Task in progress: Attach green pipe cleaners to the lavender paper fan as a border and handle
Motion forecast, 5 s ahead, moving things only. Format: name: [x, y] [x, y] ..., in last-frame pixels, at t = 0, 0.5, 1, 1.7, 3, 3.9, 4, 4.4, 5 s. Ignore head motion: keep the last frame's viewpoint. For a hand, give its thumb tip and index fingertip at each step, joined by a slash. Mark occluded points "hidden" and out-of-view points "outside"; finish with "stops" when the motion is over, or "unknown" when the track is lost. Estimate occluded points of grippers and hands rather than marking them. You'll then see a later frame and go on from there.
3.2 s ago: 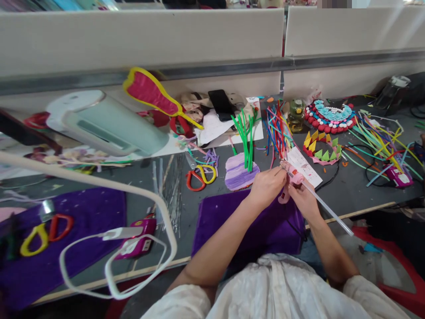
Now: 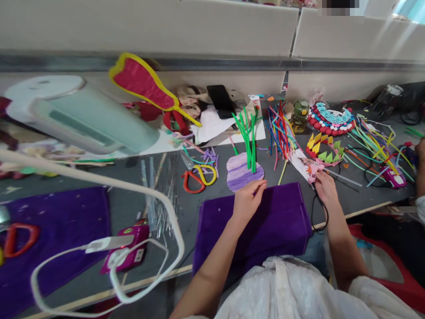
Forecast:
bunch of green pipe cleaners: [250, 142] [250, 142] [250, 142] [246, 139] [256, 139] [227, 131] stops
pair of long green pipe cleaners: hidden hidden hidden hidden hidden [266, 134] [264, 136] [242, 129] [235, 130]
left hand: [265, 186]/[268, 183] [244, 174]/[248, 171] [214, 166]/[213, 166] [222, 168]/[223, 165] [230, 175]/[227, 166] [226, 171]/[228, 166] [226, 170]/[229, 167] [221, 170]/[227, 166] [209, 168]/[219, 165]
right hand: [315, 172]/[315, 172] [313, 187]/[315, 179] [268, 166]/[275, 178] [246, 161]/[255, 153] [266, 147]/[269, 138] [263, 142]/[266, 141] [261, 139]/[266, 140] [227, 144]/[233, 143] [220, 146]/[225, 144]

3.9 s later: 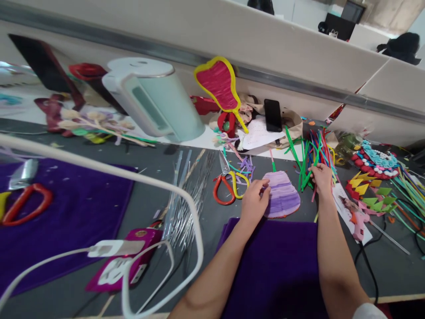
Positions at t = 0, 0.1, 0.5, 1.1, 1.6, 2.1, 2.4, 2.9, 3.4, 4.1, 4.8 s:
pair of long green pipe cleaners: [315, 159] [315, 161] [309, 151] [305, 151] [304, 148] [301, 150] [302, 146] [315, 169] [317, 159] [318, 161] [329, 184]
left hand: [269, 188]/[271, 183] [270, 188]/[273, 184] [274, 189]/[274, 184] [265, 184]/[269, 182] [263, 183]/[267, 184] [263, 183]/[265, 180] [268, 183]/[267, 185] [272, 189]/[269, 190] [272, 189]/[269, 190] [275, 191]/[273, 184] [284, 197]/[282, 197]
right hand: [310, 166]/[312, 166] [311, 163]/[314, 165] [290, 163]/[292, 162] [286, 164]/[287, 162] [280, 166]/[281, 165] [279, 165]/[280, 165] [279, 165]/[281, 165] [353, 152]/[351, 156] [316, 161]/[314, 154] [281, 181]/[283, 180] [291, 197]/[290, 194]

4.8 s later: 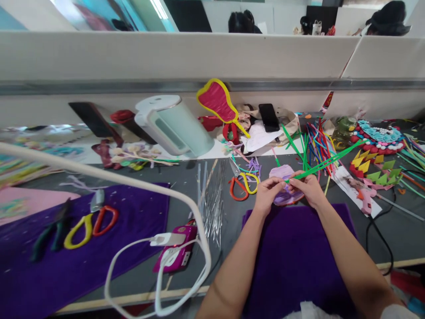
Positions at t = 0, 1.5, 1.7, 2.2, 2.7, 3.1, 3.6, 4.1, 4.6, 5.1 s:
lavender striped fan: [286, 185] [296, 149] [294, 158] [295, 187] [291, 206] [289, 209] [290, 212] [289, 211] [288, 210] [287, 208]
pair of long green pipe cleaners: [324, 164] [369, 168] [372, 170] [337, 163] [321, 162] [327, 161] [329, 161] [328, 163] [317, 164] [312, 170]
left hand: [286, 183]/[285, 184] [296, 147]/[294, 138] [288, 154]/[279, 143] [287, 178]/[285, 166] [281, 185]/[283, 180] [283, 182]/[285, 182] [285, 185]/[286, 183] [285, 182]/[285, 183] [283, 182]/[281, 181] [279, 181]/[276, 179]
right hand: [290, 180]/[291, 180] [333, 159]/[330, 160] [334, 160]/[332, 160] [305, 171]/[305, 170] [293, 178]/[293, 177] [292, 178]/[293, 177] [289, 178]/[289, 178] [289, 179]/[289, 179] [293, 175]/[294, 176] [296, 174]/[297, 173]

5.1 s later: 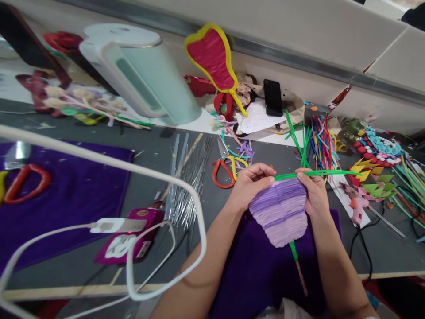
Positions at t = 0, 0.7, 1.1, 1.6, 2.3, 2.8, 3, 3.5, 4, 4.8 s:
lavender striped fan: [280, 211] [282, 213] [283, 213] [284, 213] [283, 207] [286, 213] [289, 215] [296, 208] [301, 199] [287, 186]
pair of long green pipe cleaners: [317, 174] [335, 175] [338, 176] [341, 178] [320, 165] [319, 180] [330, 181] [347, 175] [359, 169] [315, 162]
left hand: [277, 179]/[274, 175] [274, 180]/[281, 179] [279, 180]/[280, 180] [278, 179]/[278, 181] [274, 176]/[274, 180] [280, 181]/[283, 183] [283, 184]/[286, 182] [292, 179]/[295, 178] [296, 169]/[294, 172] [278, 157]/[275, 161]
right hand: [298, 175]/[298, 173] [297, 175]/[296, 175] [296, 175]/[296, 176] [297, 176]/[296, 176] [304, 181]/[301, 186] [294, 182]/[287, 180] [302, 183]/[294, 183] [315, 176]/[308, 176] [320, 168]/[313, 169] [312, 164]/[306, 164]

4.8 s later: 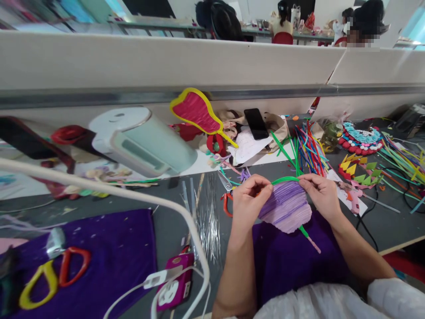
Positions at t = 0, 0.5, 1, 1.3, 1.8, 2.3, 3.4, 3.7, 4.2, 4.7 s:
lavender striped fan: [286, 206] [283, 204] [283, 202] [281, 202] [281, 203] [279, 202] [280, 202] [279, 202] [279, 201] [278, 196]
pair of long green pipe cleaners: [302, 180] [298, 181] [298, 182] [297, 183] [296, 183] [295, 183] [298, 193] [296, 196] [296, 196] [296, 190]
left hand: [272, 185]/[271, 189] [269, 184]/[267, 186] [269, 184]/[267, 185] [269, 183]/[266, 184] [269, 182]/[266, 183] [266, 181]/[264, 182] [265, 183]/[262, 182] [262, 185]/[259, 184] [262, 183]/[260, 181] [261, 180]/[258, 179]
right hand: [300, 182]/[296, 181] [302, 187]/[300, 187] [303, 191]/[300, 191] [302, 193]/[297, 191] [302, 197]/[300, 196] [301, 202]/[299, 198] [301, 204]/[301, 202] [300, 207]/[298, 204] [302, 212]/[306, 213] [302, 216]/[303, 216]

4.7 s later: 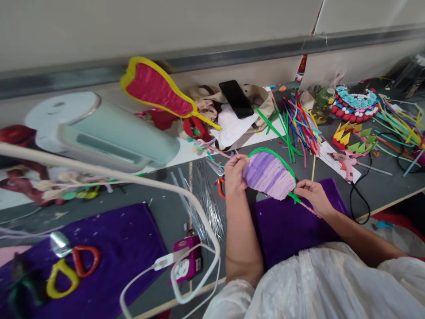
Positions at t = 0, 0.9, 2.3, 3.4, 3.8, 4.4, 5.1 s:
lavender striped fan: [269, 175] [271, 174] [275, 173] [277, 180] [277, 187] [276, 181] [283, 187]
pair of long green pipe cleaners: [287, 166] [287, 159] [288, 153] [289, 155] [282, 155] [283, 144] [318, 151]
left hand: [249, 160]/[246, 159] [252, 159]/[249, 159] [256, 156]/[254, 156] [262, 157]/[262, 156] [266, 160]/[265, 159] [272, 159]/[272, 158] [280, 160]/[279, 159]
right hand: [295, 190]/[296, 190] [295, 188]/[295, 184] [298, 185]/[297, 183] [299, 165]/[298, 148] [274, 158]/[269, 160] [284, 143]/[283, 147] [289, 153]/[286, 159]

